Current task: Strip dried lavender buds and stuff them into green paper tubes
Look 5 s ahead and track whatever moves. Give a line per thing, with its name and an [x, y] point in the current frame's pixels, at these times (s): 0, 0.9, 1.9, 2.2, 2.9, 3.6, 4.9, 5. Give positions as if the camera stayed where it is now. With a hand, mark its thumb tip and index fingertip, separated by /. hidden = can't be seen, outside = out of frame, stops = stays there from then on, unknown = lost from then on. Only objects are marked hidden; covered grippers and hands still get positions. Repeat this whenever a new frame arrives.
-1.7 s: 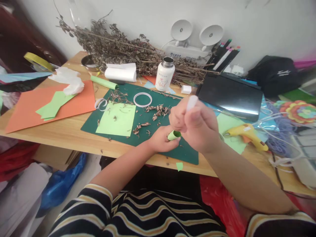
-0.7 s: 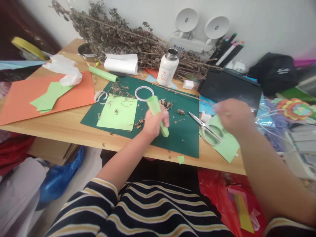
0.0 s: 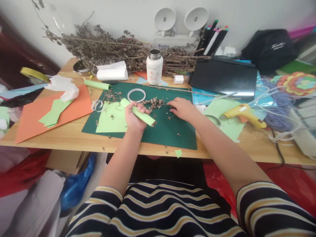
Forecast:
green paper tube: [138, 113] [143, 114] [141, 114] [142, 113] [142, 114] [141, 113] [155, 112] [155, 114]
dried lavender sprig: [174, 107] [174, 107] [174, 107] [174, 107] [174, 107] [174, 107] [167, 108] [168, 107]
left hand: [133, 101]/[134, 107] [138, 103]/[141, 108] [134, 103]/[137, 108] [135, 100]/[138, 108] [135, 99]/[138, 109] [133, 98]/[137, 108] [165, 114]/[160, 110] [164, 114]/[161, 114]
right hand: [171, 109]/[167, 105] [150, 131]/[143, 125] [153, 126]/[145, 123] [156, 127]/[145, 123] [150, 126]/[144, 124] [156, 126]/[145, 119] [169, 109]/[171, 108] [169, 108]/[171, 107]

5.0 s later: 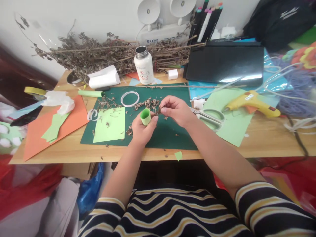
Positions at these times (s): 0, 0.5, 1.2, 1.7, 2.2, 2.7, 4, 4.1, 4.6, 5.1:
green paper tube: [145, 118] [122, 101] [117, 109] stops
dried lavender sprig: [159, 110] [165, 103] [164, 102] [169, 97] [168, 115] [166, 114] [162, 103] [162, 101] [167, 106] [167, 104]
left hand: [156, 116]/[154, 117] [132, 105]/[125, 101] [164, 103]/[161, 102] [157, 103]/[154, 104] [169, 120]/[165, 118] [166, 113]/[163, 115] [160, 95]/[152, 98] [155, 93]/[148, 97] [169, 108]/[165, 106] [168, 104]/[165, 101]
right hand: [159, 111]/[162, 108] [165, 98]/[170, 99] [163, 101]/[166, 98] [168, 95]/[173, 95] [167, 110]/[168, 108] [167, 110]/[169, 109] [167, 109]/[169, 114] [169, 106]/[172, 112] [168, 108]/[172, 112] [169, 103]/[167, 107]

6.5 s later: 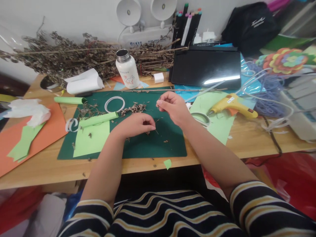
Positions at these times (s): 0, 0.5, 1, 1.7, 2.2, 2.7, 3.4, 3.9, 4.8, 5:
dried lavender sprig: [158, 107] [154, 105] [152, 113] [152, 113] [150, 112] [150, 106] [146, 97] hidden hidden hidden
left hand: [154, 128]/[153, 130] [151, 114]/[150, 110] [151, 112]/[148, 111] [150, 112]/[146, 108] [148, 113]/[145, 108] [150, 106]/[145, 105] [163, 135]/[160, 135] [161, 120]/[164, 119] [135, 101]/[134, 98] [137, 108]/[136, 105]
right hand: [155, 102]/[161, 103] [155, 105]/[154, 100] [153, 113]/[158, 115] [154, 114]/[157, 118] [154, 114]/[153, 118] [152, 109]/[152, 114] [149, 95]/[150, 99] [105, 92]/[102, 91] [148, 98]/[146, 97] [159, 96]/[152, 89]

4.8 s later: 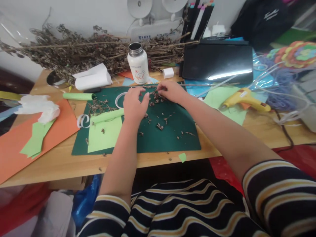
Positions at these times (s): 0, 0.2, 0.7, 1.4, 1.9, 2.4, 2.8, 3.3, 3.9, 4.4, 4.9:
dried lavender sprig: [160, 126] [160, 126] [161, 122] [162, 116] [168, 129] [168, 131] [165, 131] [164, 132] [172, 126] [173, 128] [168, 128]
left hand: [148, 95]/[147, 93] [150, 103]/[149, 100] [129, 139]/[123, 127] [133, 129]/[123, 114] [165, 130]/[166, 130] [167, 134]/[169, 133] [159, 129]/[160, 129] [161, 136]/[161, 140] [157, 130]/[158, 134] [152, 127]/[150, 132] [150, 111]/[145, 97]
right hand: [159, 93]/[156, 92] [170, 91]/[163, 84] [150, 121]/[145, 110] [160, 114]/[155, 110] [169, 135]/[166, 131] [171, 135]/[170, 138] [175, 133]/[167, 134] [171, 134]/[166, 136] [178, 125]/[174, 127] [177, 127]/[180, 134] [172, 128]/[177, 134]

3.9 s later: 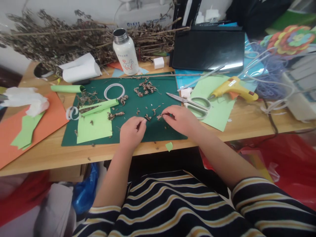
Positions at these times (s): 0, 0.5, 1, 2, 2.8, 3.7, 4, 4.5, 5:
left hand: [143, 121]/[145, 125] [139, 118]/[138, 123] [133, 101]/[130, 86] [123, 124]/[127, 120] [150, 135]/[153, 129] [155, 113]/[152, 111] [147, 109]/[146, 111] [96, 100]/[91, 97] [124, 106]/[122, 111]
right hand: [164, 115]/[161, 117] [162, 117]/[166, 124] [155, 117]/[161, 123] [161, 107]/[156, 103] [166, 120]/[155, 117] [169, 112]/[160, 108] [163, 112]/[160, 108] [149, 95]/[154, 101] [145, 101]/[140, 99]

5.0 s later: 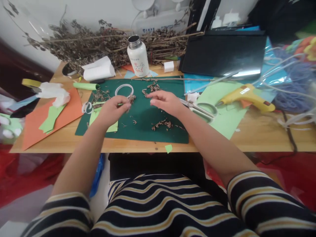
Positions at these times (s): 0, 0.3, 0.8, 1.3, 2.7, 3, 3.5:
dried lavender sprig: [147, 95] [156, 94] [159, 93] [154, 98] [152, 100] [151, 101] [154, 95]
left hand: [131, 106]/[129, 110] [160, 101]/[155, 102] [155, 100]/[153, 95] [155, 100]/[152, 102] [148, 105]/[155, 92] [150, 96]/[153, 93] [152, 97]/[150, 97]
right hand: [150, 103]/[147, 100] [155, 93]/[156, 93] [162, 87]/[162, 88] [155, 97]/[155, 96] [165, 87]/[169, 83] [165, 89]/[167, 84] [159, 91]/[159, 96]

